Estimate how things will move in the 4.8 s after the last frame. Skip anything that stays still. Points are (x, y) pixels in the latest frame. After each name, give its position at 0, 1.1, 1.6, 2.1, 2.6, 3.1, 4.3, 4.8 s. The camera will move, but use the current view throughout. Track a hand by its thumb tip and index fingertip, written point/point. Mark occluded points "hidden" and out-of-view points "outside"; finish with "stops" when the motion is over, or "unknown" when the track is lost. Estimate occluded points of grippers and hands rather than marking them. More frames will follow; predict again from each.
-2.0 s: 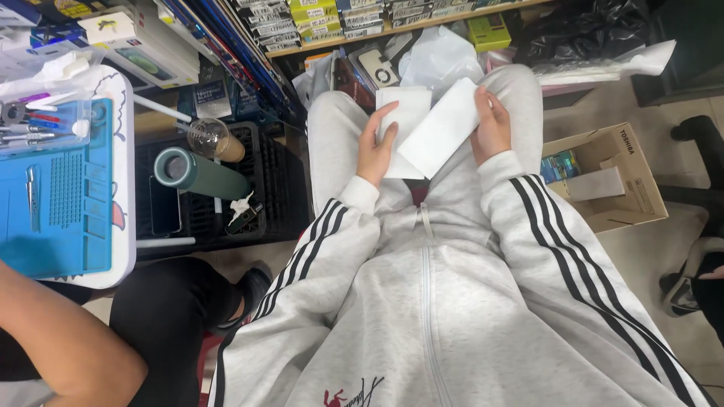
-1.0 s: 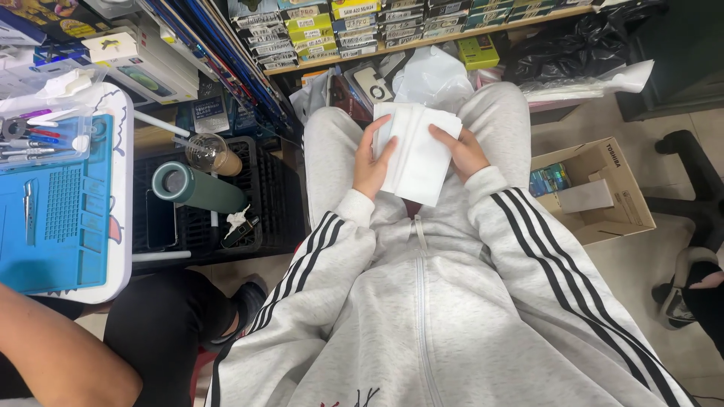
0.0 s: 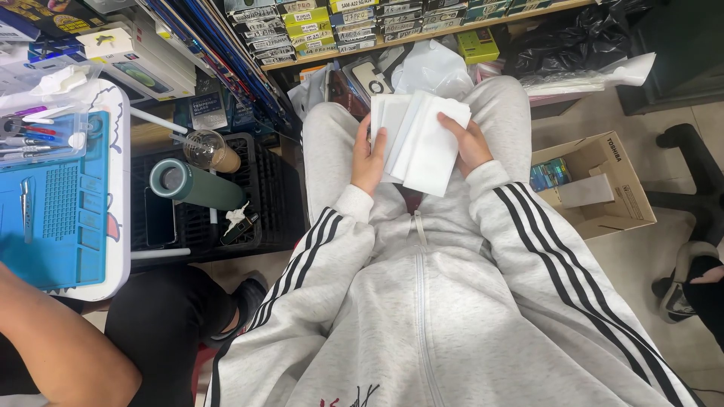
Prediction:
stack of white sleeved screen protectors: (409, 139) (420, 147) (427, 144) (402, 146) (414, 157) (406, 151) (401, 164) (411, 168)
white protective sleeve: (436, 147) (432, 148) (431, 144) (404, 146) (417, 157) (415, 151) (421, 140) (422, 150)
left hand: (381, 130)/(371, 110) (425, 152)/(399, 118) (445, 170)/(405, 123) (403, 159)/(425, 138) (426, 154)/(435, 158) (428, 132)/(405, 139) (409, 136)/(411, 131) (425, 151)/(421, 149)
right hand: (431, 112)/(436, 113) (430, 110)/(443, 111) (430, 110)/(446, 103) (438, 107)/(436, 94) (431, 115)/(424, 107) (427, 119)/(434, 107) (451, 109)/(449, 104) (447, 112)/(447, 112)

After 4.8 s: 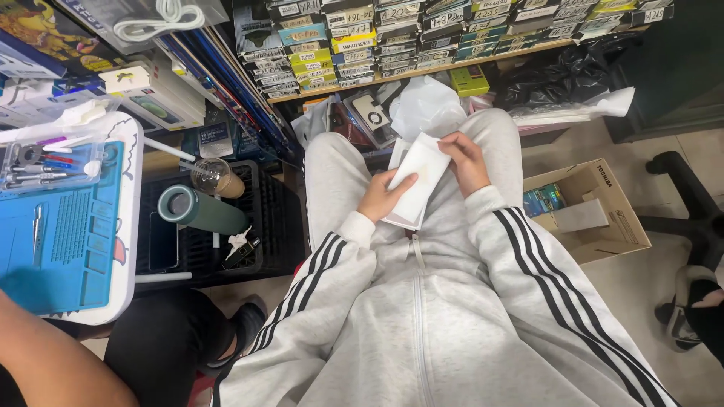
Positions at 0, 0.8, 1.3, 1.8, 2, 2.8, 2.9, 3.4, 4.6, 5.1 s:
stack of white sleeved screen protectors: (407, 194) (397, 188) (401, 191) (398, 187) (401, 190) (399, 190) (401, 190) (398, 187) (390, 180) (398, 186)
white protective sleeve: (417, 177) (403, 167) (405, 171) (402, 171) (405, 173) (402, 175) (403, 175) (402, 174) (393, 171) (402, 176)
white screen protector with gold logo: (420, 174) (476, 116) (426, 140) (424, 141) (427, 143) (425, 143) (427, 143) (424, 141) (408, 131) (423, 139)
left hand: (420, 178)/(417, 176) (406, 163)/(404, 168) (406, 166)/(406, 169) (401, 162)/(401, 164) (406, 164)/(406, 163) (404, 163)/(405, 162) (405, 163)/(405, 163) (400, 163)/(403, 165) (390, 158)/(393, 156) (402, 161)/(402, 159)
right hand: (440, 142)/(441, 142) (495, 120)/(489, 116) (444, 133)/(466, 107) (425, 149)/(413, 139) (441, 136)/(453, 110) (408, 169)/(399, 151) (415, 159)/(405, 144) (410, 168)/(399, 153) (406, 169)/(394, 161) (432, 143)/(435, 120)

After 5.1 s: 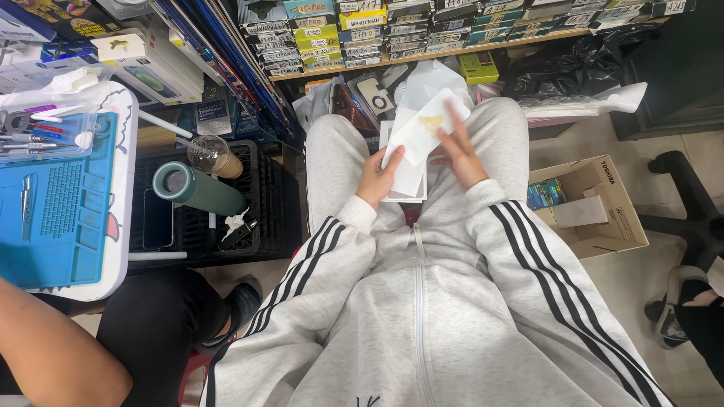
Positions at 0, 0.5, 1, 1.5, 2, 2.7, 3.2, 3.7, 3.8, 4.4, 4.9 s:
stack of white sleeved screen protectors: (403, 173) (399, 182) (398, 174) (399, 169) (400, 167) (408, 164) (407, 155) stops
white protective sleeve: (407, 163) (405, 171) (401, 162) (400, 158) (404, 158) (419, 168) (418, 182) stops
white screen protector with gold logo: (431, 125) (431, 137) (437, 130) (437, 130) (434, 125) (447, 125) (474, 112) (468, 114) (461, 116) (465, 112) (444, 135)
left hand: (408, 147)/(408, 145) (403, 155)/(401, 152) (401, 152)/(403, 152) (404, 150)/(404, 150) (406, 149)/(393, 148) (413, 142)/(416, 143) (423, 159)/(422, 156) (419, 158)/(419, 157) (418, 157)/(419, 156) (416, 154)/(416, 169) (416, 156)/(416, 166)
right hand: (440, 130)/(444, 107) (445, 126)/(458, 104) (447, 127)/(452, 101) (442, 133)/(446, 105) (445, 126)/(453, 109) (450, 125)/(448, 116) (478, 114)/(478, 110) (474, 114)/(474, 109) (468, 116)/(470, 112) (471, 116)/(471, 106) (449, 131)/(465, 104)

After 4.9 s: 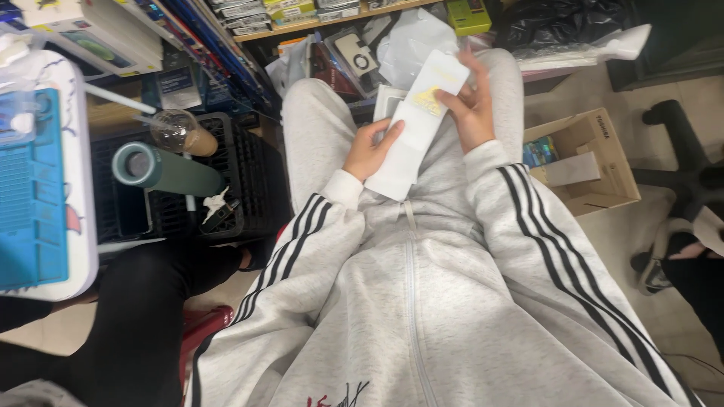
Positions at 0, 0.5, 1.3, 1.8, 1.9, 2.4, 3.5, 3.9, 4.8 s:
white protective sleeve: (404, 153) (421, 122) (567, 176) (567, 169) stops
white screen protector with gold logo: (430, 98) (427, 117) hidden hidden hidden hidden hidden hidden hidden
white protective sleeve: hidden (385, 131) (400, 119) (399, 119) (401, 121) (399, 120) (397, 126) stops
black and red printed screen protector: hidden (385, 131) (400, 120) (400, 121) (402, 124) (400, 121) (397, 126) (401, 131) (418, 104)
left hand: (401, 124)/(402, 135) (378, 113)/(391, 120) (395, 110)/(402, 124) (398, 114)/(401, 127) (399, 116)/(401, 127) (395, 116)/(398, 110) (393, 117)/(392, 111) (401, 124)/(399, 122) (402, 126)/(402, 126)
right hand: (436, 94)/(452, 62) (456, 97)/(469, 73) (577, 187)/(579, 188) (582, 175)/(587, 174) (584, 172)/(591, 169) (605, 125)/(605, 126) (424, 88)/(421, 84) (434, 83)/(424, 92) (434, 80)/(435, 82)

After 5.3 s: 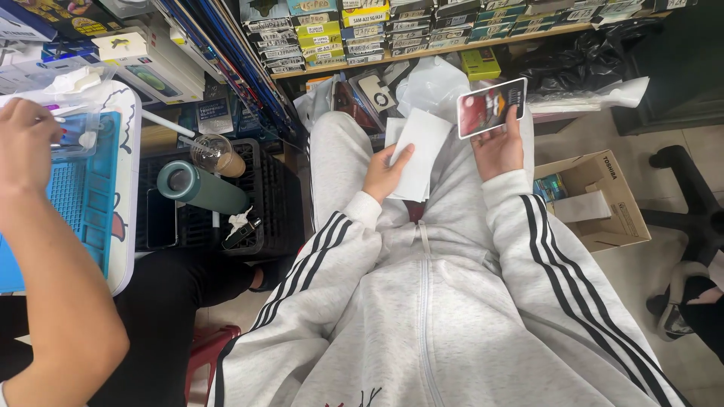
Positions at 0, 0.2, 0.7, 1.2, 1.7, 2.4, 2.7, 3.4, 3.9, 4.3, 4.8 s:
white protective sleeve: (417, 155) (421, 163) (415, 165) (418, 168) (415, 168) (412, 165) (406, 160) (408, 162) (414, 162) (417, 166) (432, 172)
black and red printed screen protector: (492, 107) (458, 120) (441, 123) (444, 128) (443, 126) (436, 122) (427, 113) (433, 117) (440, 121) (444, 125) (457, 125)
left hand: (420, 145)/(419, 150) (424, 146)/(424, 154) (416, 145)/(418, 148) (422, 147)/(423, 146) (418, 145)/(419, 145) (413, 144)/(414, 142) (403, 140)/(405, 138) (409, 141)/(411, 138) (413, 143)/(414, 140) (418, 146)/(420, 144) (421, 143)/(424, 141)
right hand: (512, 104)/(499, 107) (481, 106)/(475, 107) (446, 126)/(440, 105) (464, 113)/(469, 90) (442, 130)/(433, 114) (455, 120)/(461, 96) (419, 154)/(407, 146) (421, 154)/(409, 137) (440, 130)/(438, 112) (462, 114)/(479, 90) (459, 118)/(460, 113)

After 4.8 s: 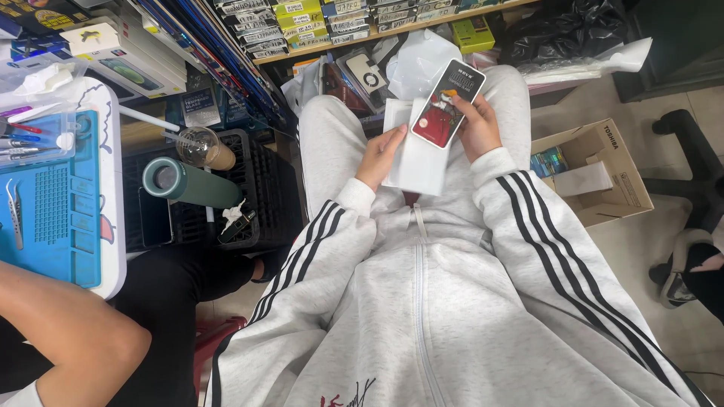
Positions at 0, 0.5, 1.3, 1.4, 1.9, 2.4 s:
white protective sleeve: (424, 155) (413, 164) (413, 166) (413, 167) (413, 165) (408, 163)
black and red printed screen protector: (448, 104) (463, 86) (446, 102) (443, 105) (437, 114) (410, 150)
right hand: (450, 96)/(451, 92) (474, 88)/(472, 86) (454, 94)/(452, 90) (449, 98)/(448, 92) (444, 107)/(450, 84) (420, 130)/(425, 111)

